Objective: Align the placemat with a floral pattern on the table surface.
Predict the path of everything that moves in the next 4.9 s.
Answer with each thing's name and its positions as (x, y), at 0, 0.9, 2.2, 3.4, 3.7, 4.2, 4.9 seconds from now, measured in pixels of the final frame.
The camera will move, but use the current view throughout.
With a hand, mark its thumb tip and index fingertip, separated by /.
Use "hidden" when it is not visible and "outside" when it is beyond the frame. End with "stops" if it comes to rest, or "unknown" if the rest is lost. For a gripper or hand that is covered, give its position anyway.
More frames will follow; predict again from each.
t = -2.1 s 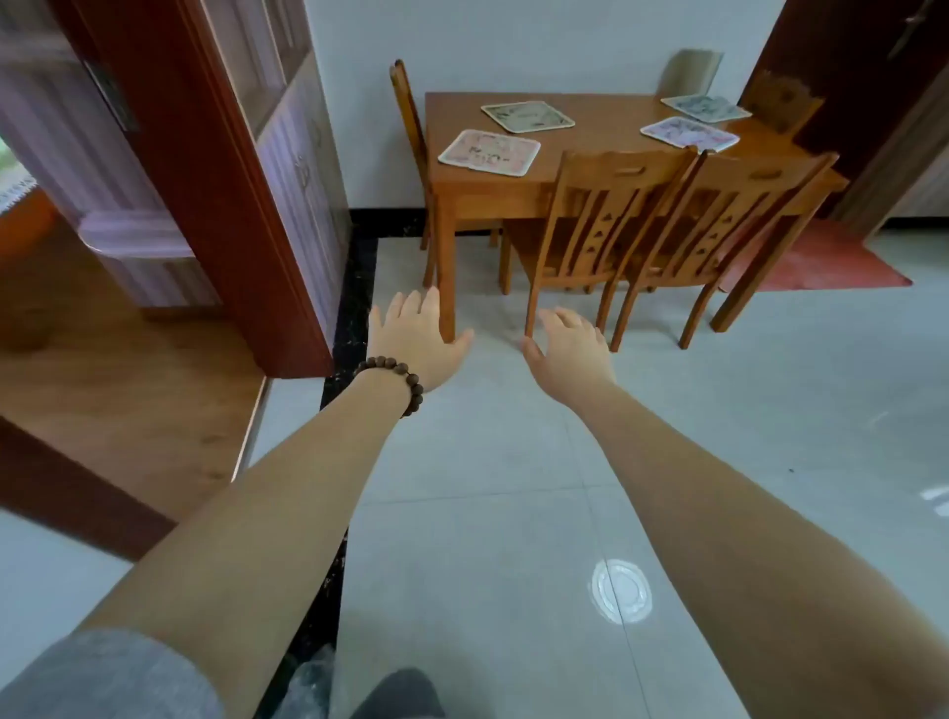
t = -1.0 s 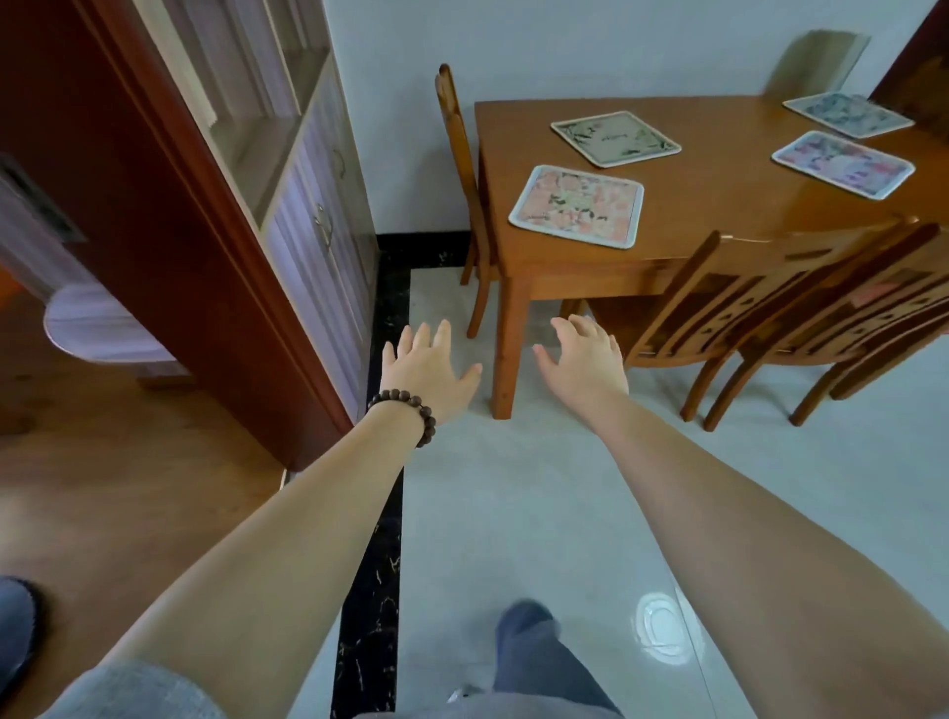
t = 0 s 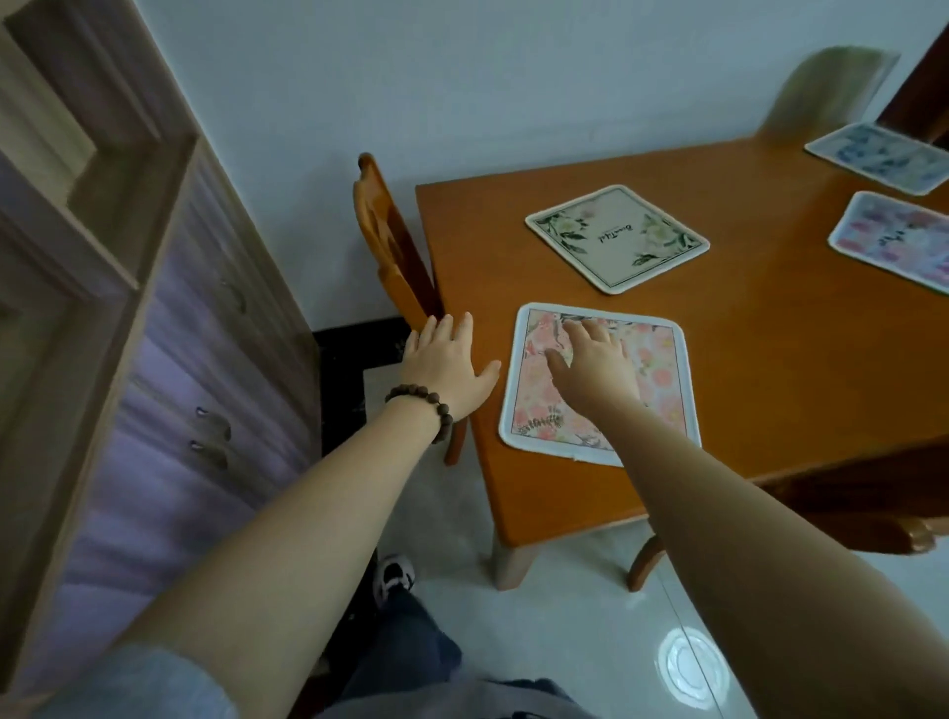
white floral placemat with 'Beautiful' text: (617, 237) (617, 237) (614, 242) (521, 245) (517, 250) (522, 259) (514, 252)
left hand: (497, 355)/(463, 308) (517, 225)/(523, 199) (575, 232)/(573, 208) (495, 227)/(495, 199) (501, 227)/(520, 203) (521, 223)/(545, 207) (482, 210)/(499, 196)
right hand: (549, 344)/(568, 320) (561, 238)/(587, 238) (608, 252)/(650, 255) (522, 255)/(563, 247) (512, 258)/(555, 255) (486, 257)/(525, 265) (531, 243)/(571, 246)

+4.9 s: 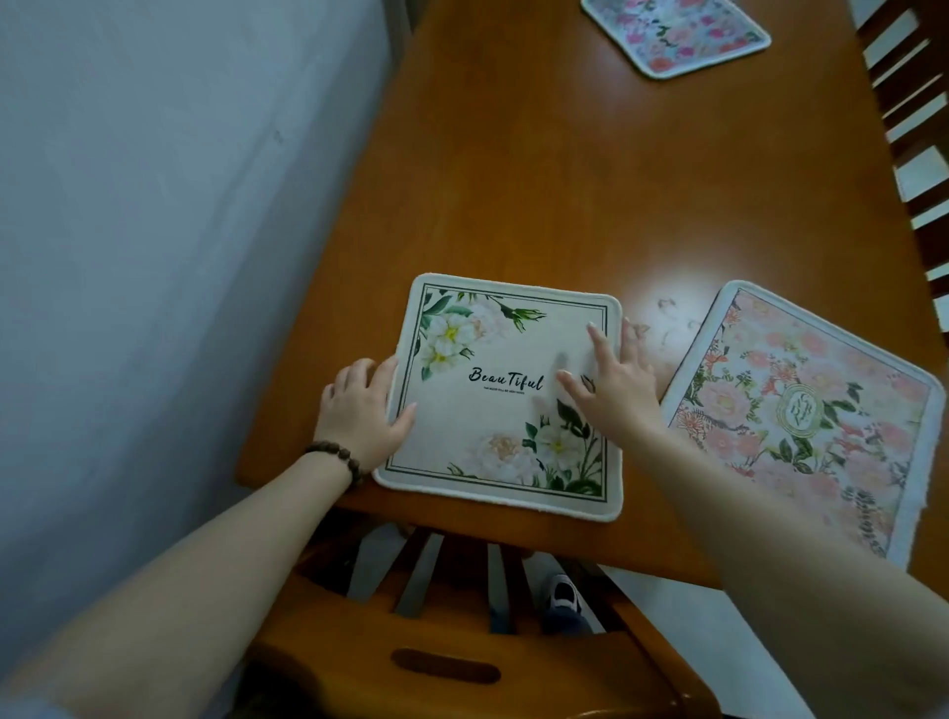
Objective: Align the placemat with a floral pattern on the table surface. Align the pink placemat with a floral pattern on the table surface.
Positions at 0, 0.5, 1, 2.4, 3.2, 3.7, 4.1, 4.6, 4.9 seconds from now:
white floral placemat with 'Beautiful' text: (504, 390) (509, 399) (503, 408) (489, 409) stops
pink floral placemat: (799, 412) (799, 412) (799, 412) (799, 412) (811, 402) (798, 312) (779, 239) stops
left hand: (412, 400)/(391, 354) (449, 392)/(430, 332) (418, 525)/(417, 402) (660, 471)/(641, 389) (809, 509)/(739, 401) (800, 400)/(735, 322) (778, 316)/(722, 250) (780, 305)/(728, 244) (873, 314)/(801, 264)
right hand: (557, 369)/(592, 320) (550, 427)/(595, 378) (541, 555)/(583, 436) (729, 501)/(790, 453) (866, 538)/(933, 454) (859, 418)/(896, 353) (843, 327)/(872, 272) (857, 305)/(884, 259) (948, 300)/outside

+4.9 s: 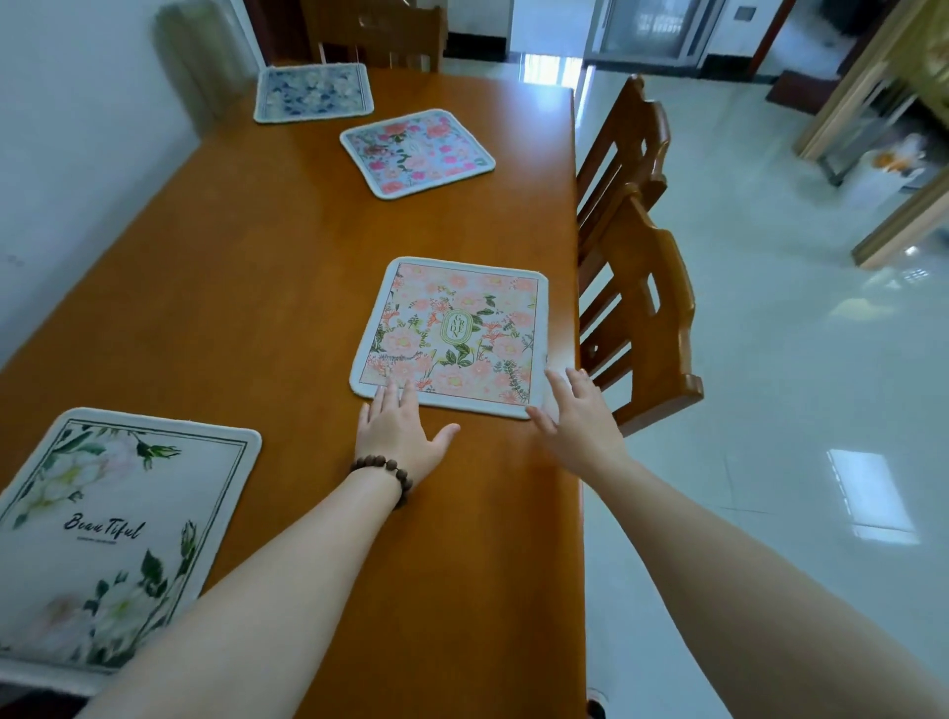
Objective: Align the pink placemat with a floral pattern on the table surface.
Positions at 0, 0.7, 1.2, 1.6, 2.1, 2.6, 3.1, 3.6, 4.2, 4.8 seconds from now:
pink floral placemat: (457, 329) (457, 329) (457, 329) (457, 329) (461, 327) (448, 331) (452, 330) (450, 333) (459, 318) (481, 318)
left hand: (457, 417)/(407, 371) (614, 391)/(541, 358) (516, 332)/(454, 324) (485, 329)/(423, 333) (493, 346)/(442, 376) (508, 345)/(456, 366) (513, 362)/(468, 365) (458, 360)/(396, 385) (531, 358)/(472, 390) (584, 355)/(506, 356)
right hand: (526, 399)/(552, 359) (677, 332)/(674, 280) (585, 273)/(571, 231) (532, 277)/(510, 244) (507, 287)/(474, 262) (474, 289)/(439, 268) (443, 291)/(410, 271) (503, 309)/(483, 269) (496, 275)/(458, 246) (569, 301)/(508, 264)

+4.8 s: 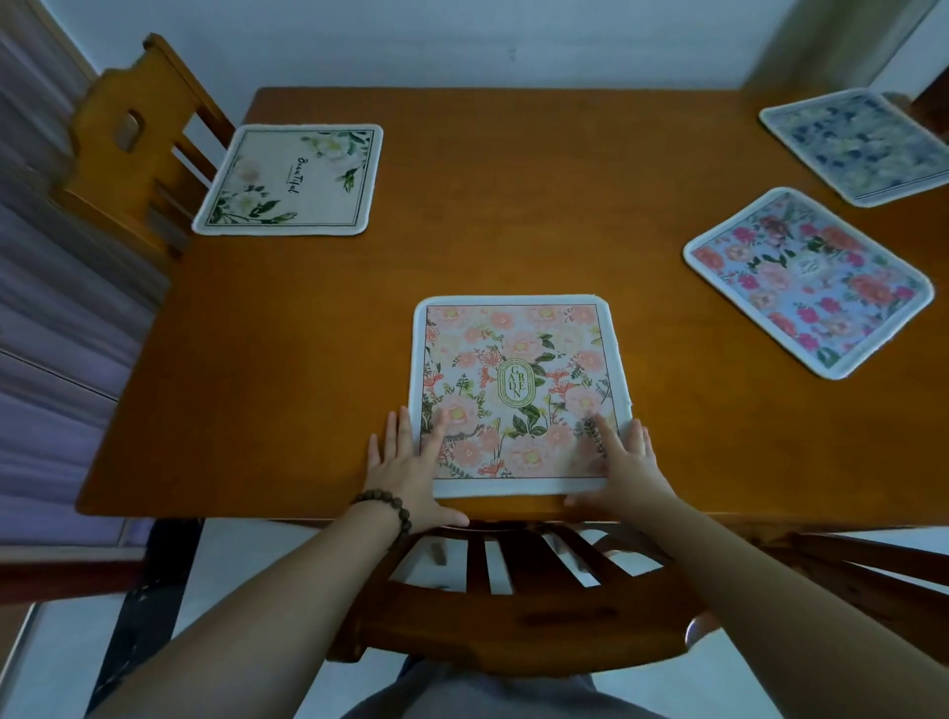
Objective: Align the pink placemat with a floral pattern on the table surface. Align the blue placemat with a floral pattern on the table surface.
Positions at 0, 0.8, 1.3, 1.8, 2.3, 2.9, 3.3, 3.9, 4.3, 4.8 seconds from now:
left hand: (473, 521)/(440, 408) (453, 527)/(395, 424) (455, 521)/(397, 428) (454, 466)/(410, 408) (598, 450)/(578, 383) (882, 476)/(833, 385) outside/(929, 405) outside/(879, 350) (860, 351)/(796, 301) (805, 302)/(742, 251)
right hand: (560, 499)/(600, 407) (571, 525)/(638, 445) (573, 518)/(636, 443) (591, 481)/(644, 420) (777, 471)/(833, 436) outside outside outside outside (880, 286)/(904, 248)

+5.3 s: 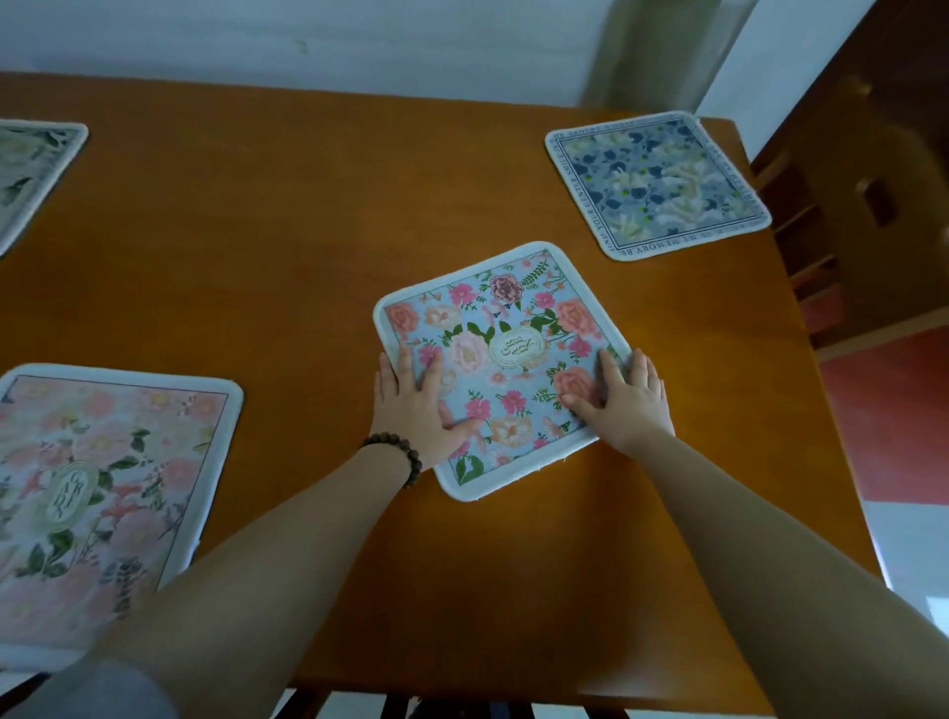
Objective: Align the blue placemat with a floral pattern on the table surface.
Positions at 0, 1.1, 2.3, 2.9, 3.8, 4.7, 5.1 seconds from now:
light blue placemat with pink roses: (509, 360) (487, 492) (485, 491) (493, 480) (505, 501) (487, 509) (483, 516)
left hand: (482, 419)/(435, 350) (471, 664)/(415, 530) (418, 646)/(385, 510) (356, 532)/(313, 454) (428, 608)/(389, 483) (393, 700)/(329, 552) (390, 703)/(324, 562)
right hand: (562, 393)/(607, 344) (535, 578)/(589, 513) (528, 426)/(541, 384) (585, 516)/(623, 477) (564, 540)/(622, 500) (523, 705)/(624, 590) (552, 704)/(643, 596)

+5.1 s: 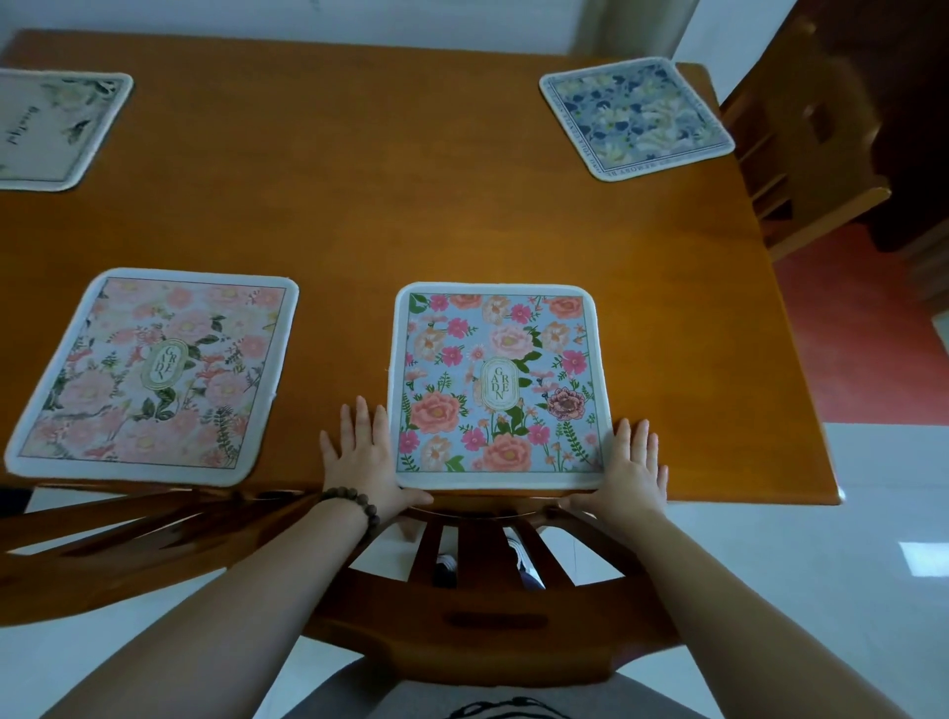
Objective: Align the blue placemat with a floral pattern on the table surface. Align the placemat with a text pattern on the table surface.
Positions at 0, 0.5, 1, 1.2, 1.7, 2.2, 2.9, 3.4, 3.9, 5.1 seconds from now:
left hand: (437, 494)/(378, 402) (428, 497)/(377, 397) (428, 499)/(379, 399) (441, 480)/(393, 391) (620, 420)/(590, 370) outside/(929, 341) outside/(925, 177) (843, 110)/(783, 98) (720, 118)/(670, 125) (639, 144)/(596, 163)
right hand: (558, 493)/(625, 415) (551, 495)/(608, 432) (558, 499)/(604, 431) (570, 485)/(615, 423) (757, 439)/(782, 422) outside outside (929, 57)/(915, 32) (755, 46)/(736, 28) (640, 101)/(613, 83)

